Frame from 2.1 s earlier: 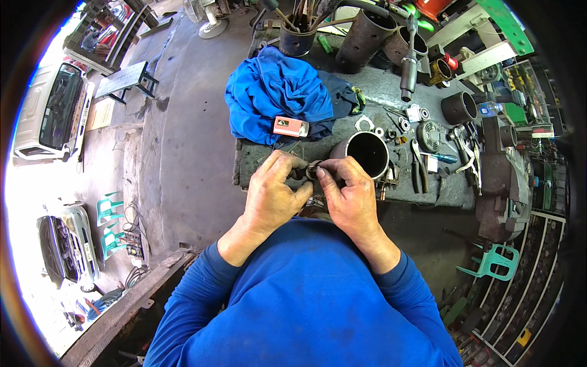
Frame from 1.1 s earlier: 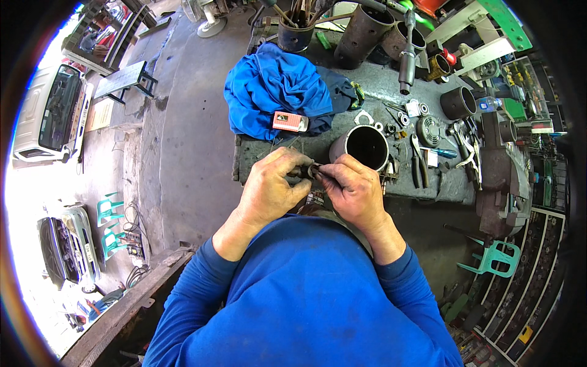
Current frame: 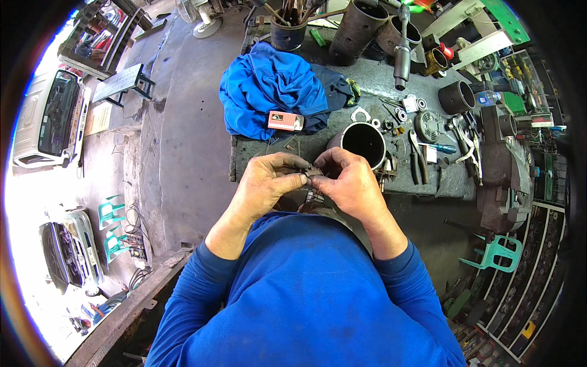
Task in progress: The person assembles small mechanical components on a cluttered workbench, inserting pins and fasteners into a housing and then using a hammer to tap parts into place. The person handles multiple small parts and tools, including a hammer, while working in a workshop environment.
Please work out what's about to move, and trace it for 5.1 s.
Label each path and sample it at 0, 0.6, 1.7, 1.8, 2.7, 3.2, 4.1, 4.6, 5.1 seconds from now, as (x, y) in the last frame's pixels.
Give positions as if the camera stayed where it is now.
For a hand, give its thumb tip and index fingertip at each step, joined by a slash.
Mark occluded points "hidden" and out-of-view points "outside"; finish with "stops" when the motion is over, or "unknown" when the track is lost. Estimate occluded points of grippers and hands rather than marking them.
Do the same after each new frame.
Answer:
small dark brush holder housing: (310, 173) (307, 179) (305, 181) (305, 182) (303, 182) (287, 183) (295, 204) (317, 186) (322, 179)
left hand: (304, 178)/(307, 164) (303, 183)/(304, 173) (299, 183)/(301, 174) (299, 183)/(302, 174) (295, 179)/(300, 169) (277, 175)/(282, 167) (283, 199)/(290, 187) (311, 199)/(319, 175) (320, 191)/(317, 174)
right hand: (313, 179)/(320, 166) (307, 186)/(312, 179) (309, 188)/(309, 180) (309, 186)/(311, 178) (320, 179)/(316, 170) (300, 195)/(299, 187) (312, 205)/(318, 192) (326, 189)/(327, 183) (321, 190)/(322, 179)

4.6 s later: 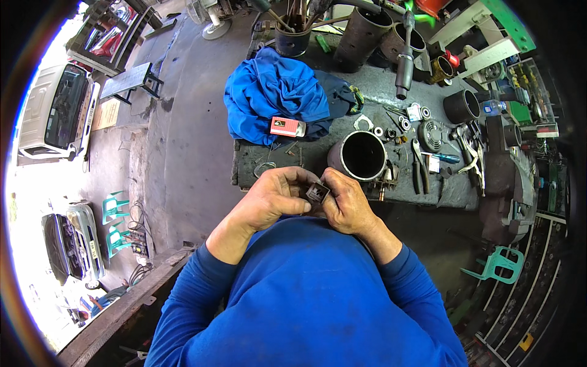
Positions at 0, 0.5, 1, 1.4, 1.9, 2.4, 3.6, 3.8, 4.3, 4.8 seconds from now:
small dark brush holder housing: (316, 193) (321, 186) (316, 176) (300, 166) (297, 166) (300, 165) (310, 186) (305, 187) (310, 188) (311, 191)
left hand: (309, 206)/(318, 183) (317, 199)/(316, 181) (310, 177)/(309, 171) (289, 158)/(294, 158) (283, 159)/(289, 159) (288, 166)/(296, 161) (311, 201)/(308, 173) (306, 199)/(303, 173) (307, 199)/(307, 179) (307, 201)/(309, 183)
right hand: (325, 196)/(326, 190) (319, 197)/(321, 187) (317, 192)/(312, 188) (305, 182)/(305, 176) (307, 182)/(307, 175) (311, 190)/(310, 181) (319, 191)/(318, 184) stops

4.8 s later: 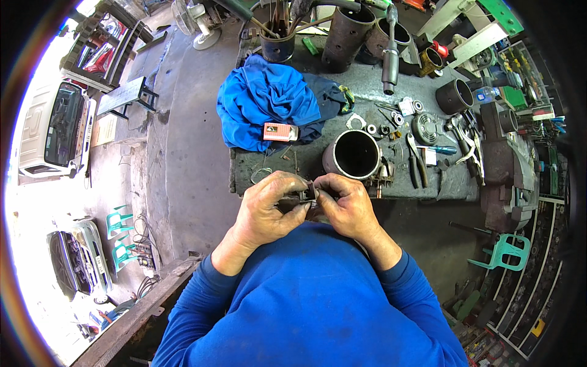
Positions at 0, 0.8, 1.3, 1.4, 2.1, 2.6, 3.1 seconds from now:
small dark brush holder housing: (305, 194) (307, 204) (304, 206) (303, 206) (302, 208) (301, 203) (295, 186)
left hand: (303, 204)/(302, 186) (302, 212)/(305, 195) (299, 208)/(299, 201) (297, 208)/(297, 201) (294, 211)/(296, 203) (296, 219)/(296, 192) (290, 195)/(281, 164)
right hand: (317, 194)/(315, 187) (314, 199)/(312, 193) (311, 199)/(310, 194) (311, 198)/(309, 194) (305, 202)/(301, 198) (304, 198)/(302, 196) (305, 192)/(301, 190)

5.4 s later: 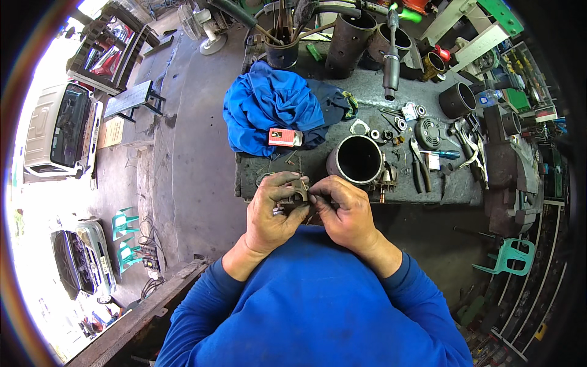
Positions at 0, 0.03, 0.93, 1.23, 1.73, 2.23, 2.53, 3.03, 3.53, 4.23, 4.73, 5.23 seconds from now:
small dark brush holder housing: (296, 193) (296, 193) (310, 188) (309, 183) (304, 186) (297, 189) (298, 179) (269, 186) (254, 181) (253, 184) (268, 182) (267, 183)
left hand: (309, 204)/(290, 188) (309, 205)/(290, 190) (304, 206)/(305, 185) (302, 197)/(305, 182) (307, 199)/(298, 183) (304, 204)/(296, 181) (301, 192)/(297, 174) (277, 195)/(270, 179) (258, 189)/(250, 175) (258, 192)/(251, 177) (270, 191)/(264, 175) (271, 192)/(264, 174)
right hand: (313, 199)/(313, 191) (313, 200)/(312, 192) (321, 191)/(319, 186) (321, 193)/(322, 182) (316, 191)/(318, 180) (314, 192)/(309, 179) (309, 180)/(310, 174) (311, 184)/(311, 172) (300, 163)/(303, 161) (320, 178)/(321, 173) (304, 165)/(314, 156) (306, 161)/(311, 151)

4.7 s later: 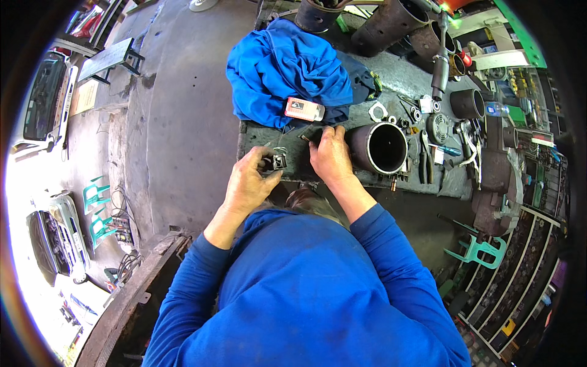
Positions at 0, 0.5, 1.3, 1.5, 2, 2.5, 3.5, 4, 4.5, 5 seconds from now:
small dark brush holder housing: (276, 161) (278, 163) (321, 156) (322, 157) (312, 160) (277, 161) (254, 166) (246, 161) (234, 164) (247, 166)
carbon brush with copper wire lead: (284, 129) (284, 129) (284, 129) (284, 129) (284, 129) (284, 129) hidden hidden hidden (304, 163)
left hand: (278, 172)/(272, 153) (281, 174)/(274, 153) (313, 168)/(317, 147) (314, 167)/(317, 147) (306, 167)/(311, 148) (284, 169)/(275, 151) (261, 174)/(253, 157) (252, 168)/(242, 152) (241, 171)/(228, 157) (256, 171)/(241, 152)
right hand: (312, 143)/(324, 136) (317, 140)/(323, 131) (334, 163)/(335, 155) (332, 165)/(333, 156) (321, 165)/(322, 157) (325, 172)/(326, 167) (282, 140)/(284, 139) (284, 142)/(288, 141) (276, 144)/(280, 141) (308, 169)/(309, 159)

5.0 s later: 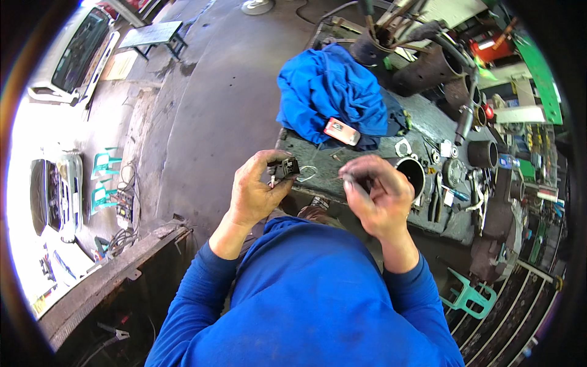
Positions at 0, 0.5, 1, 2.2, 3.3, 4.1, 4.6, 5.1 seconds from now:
small dark brush holder housing: (285, 169) (332, 177) (340, 180) (340, 185) (338, 184) (337, 184) (338, 181) (331, 172)
carbon brush with copper wire lead: (341, 176) (370, 206) (371, 200) (363, 199) (360, 201) (360, 193) (366, 186) (359, 201)
left hand: (291, 176)/(284, 154) (335, 187)/(333, 161) (339, 191)/(341, 165) (336, 195)/(342, 172) (331, 193)/(339, 172) (337, 191)/(342, 173) (334, 191)/(338, 168) (329, 180)/(329, 159)
right hand: (345, 181)/(348, 173) (372, 217)/(384, 205) (371, 210)/(384, 202) (363, 207)/(373, 201) (361, 210)/(372, 200) (360, 204)/(373, 195) (359, 197)/(368, 179) (365, 203)/(366, 190)

